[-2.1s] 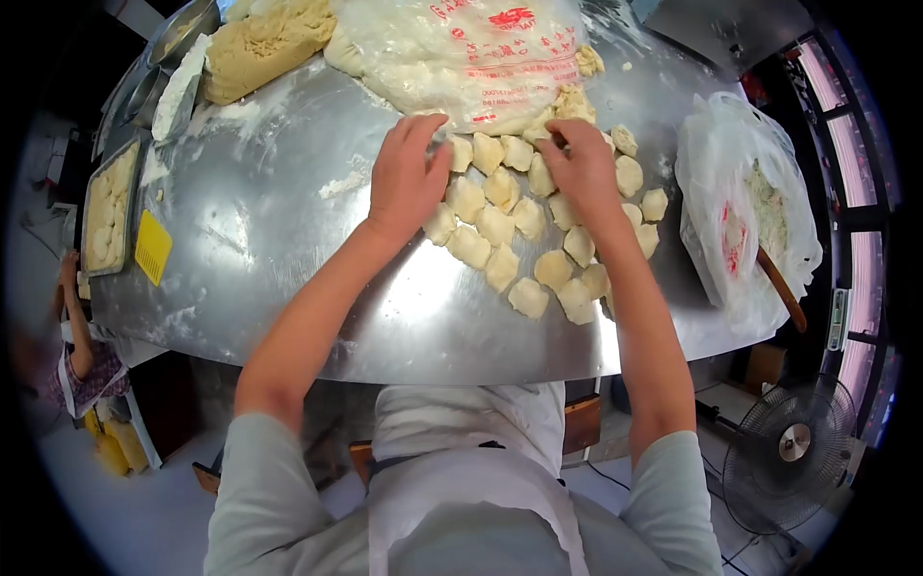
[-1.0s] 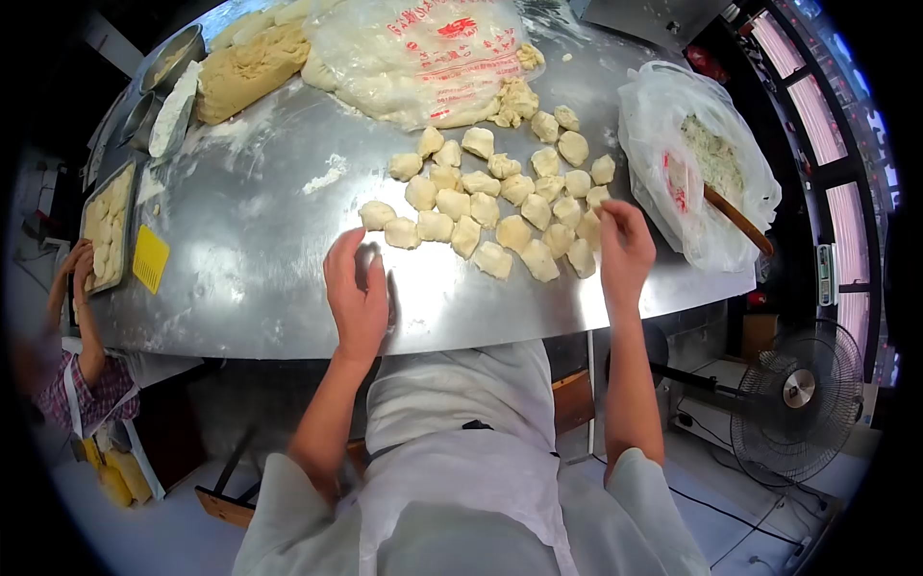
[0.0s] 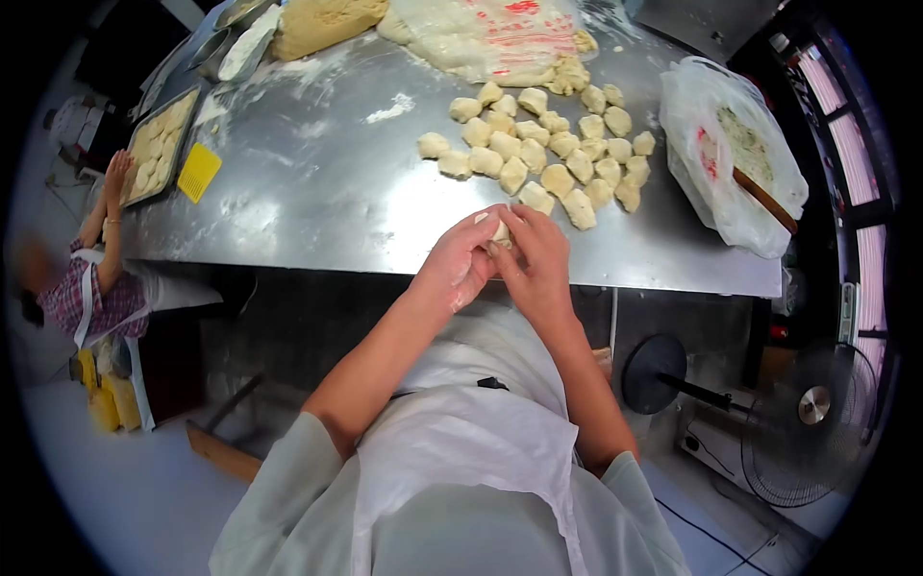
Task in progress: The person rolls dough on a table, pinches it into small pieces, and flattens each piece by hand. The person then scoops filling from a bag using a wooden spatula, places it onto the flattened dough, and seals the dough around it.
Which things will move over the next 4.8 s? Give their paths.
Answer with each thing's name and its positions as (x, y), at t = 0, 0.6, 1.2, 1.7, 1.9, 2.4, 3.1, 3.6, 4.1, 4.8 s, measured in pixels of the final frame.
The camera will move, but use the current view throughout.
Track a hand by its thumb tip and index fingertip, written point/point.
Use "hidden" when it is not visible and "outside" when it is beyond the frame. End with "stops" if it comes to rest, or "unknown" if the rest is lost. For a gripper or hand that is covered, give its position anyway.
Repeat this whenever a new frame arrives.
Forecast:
small dough piece: (496, 230) (391, 185) (388, 203) (387, 217) (381, 224) (386, 218) (366, 217) (378, 218) (396, 237) (423, 266)
left hand: (492, 213)/(512, 208) (366, 218)/(345, 194) (311, 237)/(313, 218) (336, 248)/(342, 233) (346, 238)/(346, 222) (368, 216)/(388, 202) (366, 216)/(378, 200) (321, 245)/(321, 228) (328, 237)/(334, 222) (402, 244)/(438, 247)
right hand: (500, 245)/(512, 211) (395, 206)/(396, 168) (348, 206)/(359, 159) (394, 204)/(402, 182) (391, 228)/(397, 212) (398, 223)/(393, 190) (379, 233)/(370, 207) (386, 202)/(387, 172) (351, 188)/(363, 148) (415, 269)/(417, 229)

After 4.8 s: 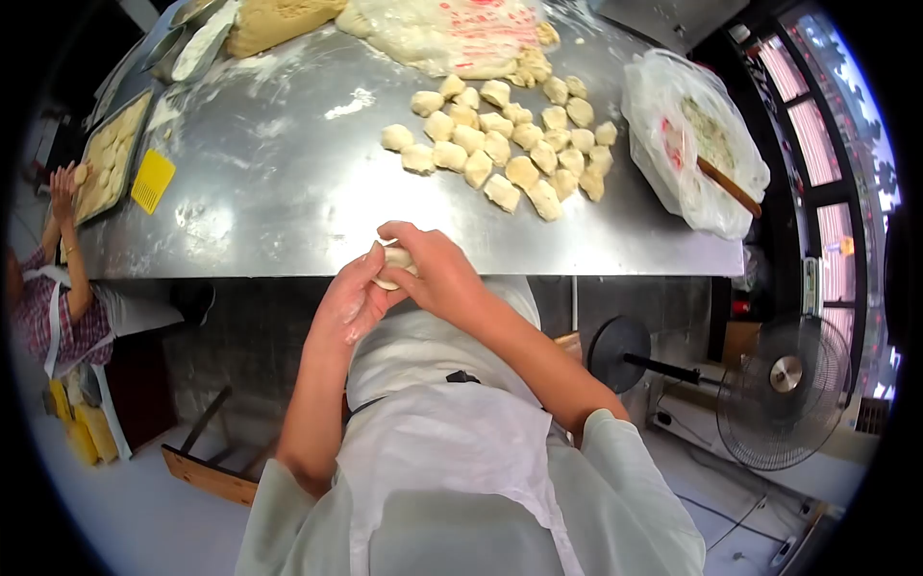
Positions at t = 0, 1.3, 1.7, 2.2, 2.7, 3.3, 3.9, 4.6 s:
wooden spatula: (728, 187) (728, 187) (728, 187) (728, 187) (730, 174) (736, 165) (732, 185) (745, 171)
small dough piece: (394, 266) (423, 203) (437, 216) (412, 237) (585, 225) (595, 258) (589, 256) (586, 253)
left hand: (371, 246)/(406, 246) (411, 209)/(437, 200) (424, 221)/(449, 224) (407, 248)/(425, 230) (587, 217)/(594, 212) (603, 251)/(605, 249) (593, 248)/(600, 247) (592, 241)/(594, 244)
right hand: (386, 270)/(386, 229) (580, 349)/(573, 360) (573, 320)/(569, 323) (688, 274)/(685, 273) (735, 161)/(732, 161) (734, 153)/(730, 152) (734, 167)/(725, 167) (748, 154)/(740, 151)

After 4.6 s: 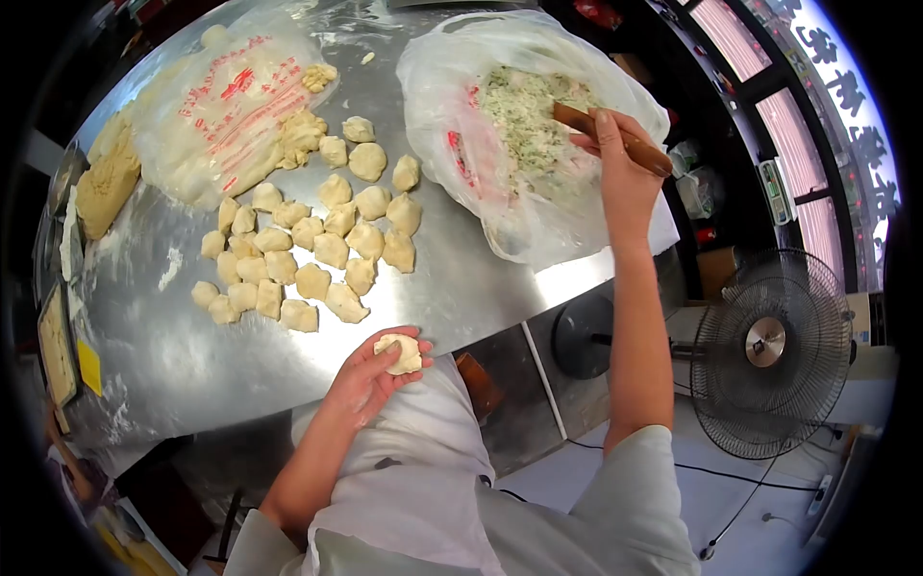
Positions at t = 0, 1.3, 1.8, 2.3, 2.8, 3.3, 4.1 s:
wooden spatula: (611, 138) (592, 167) (596, 198) (430, 343) (562, 206) (555, 207) (391, 330)
small dough piece: (398, 353) (404, 349) (392, 288) (394, 246) (416, 284) (420, 301) (319, 298)
left hand: (395, 342)/(414, 332) (395, 335)/(420, 329) (348, 265)/(401, 256) (365, 227)/(397, 218) (389, 264)/(422, 249) (384, 272)/(433, 270) (281, 300)/(311, 266)
right hand: (602, 114)/(591, 113) (587, 143)/(573, 144) (608, 176)/(589, 166) (423, 360)/(405, 344) (550, 199)/(548, 181) (549, 208)/(546, 187) (399, 329)/(390, 314)

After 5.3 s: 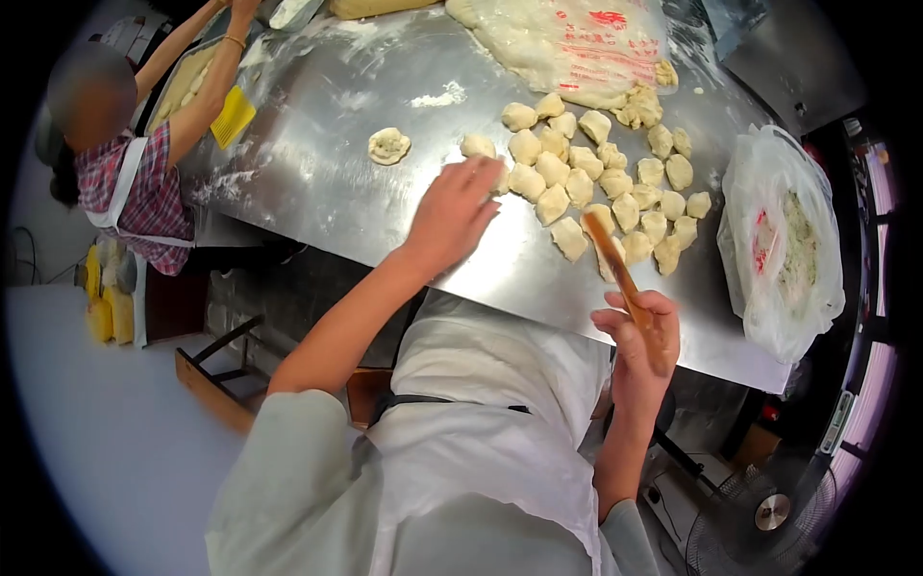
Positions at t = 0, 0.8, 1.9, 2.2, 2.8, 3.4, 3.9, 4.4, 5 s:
wooden spatula: (626, 291) (615, 285) (656, 320) (792, 320) (820, 286) (817, 292) (800, 298) (710, 267) (599, 274)
small dough piece: (499, 179) (452, 218) (453, 252) (534, 262) (635, 295) (616, 309) (608, 301) (671, 235) (569, 206)
left hand: (495, 206)/(503, 164) (438, 161)/(414, 130) (453, 248)/(441, 233) (528, 245)/(534, 233) (631, 282)/(639, 273) (624, 305)/(631, 291) (616, 285)/(625, 285) (651, 195)/(682, 207) (563, 190)/(576, 176)
right hand: (627, 321)/(638, 296) (598, 325)/(620, 290) (635, 354)/(642, 331) (780, 345)/(774, 331) (823, 288)/(821, 292) (820, 297)/(820, 300) (803, 297)/(803, 308) (708, 300)/(720, 269) (609, 310)/(614, 274)

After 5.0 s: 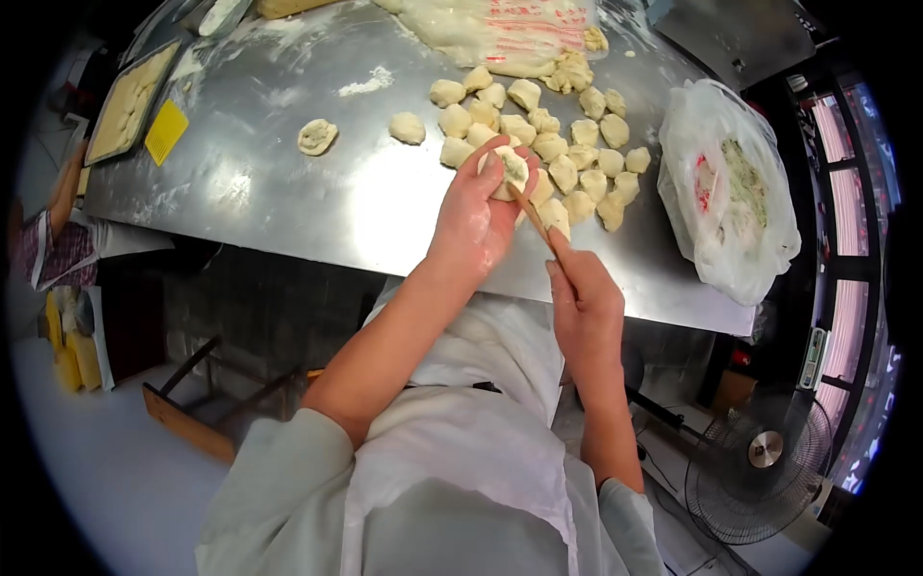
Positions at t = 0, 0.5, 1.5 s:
wooden spatula: (542, 233) (486, 221) (530, 257)
small dough piece: (503, 171) (465, 190) (329, 165)
left hand: (495, 156)/(508, 142) (448, 176)/(460, 160) (417, 131)/(409, 107)
right hand: (557, 267)/(557, 231) (505, 265)/(498, 221) (529, 286)/(529, 260)

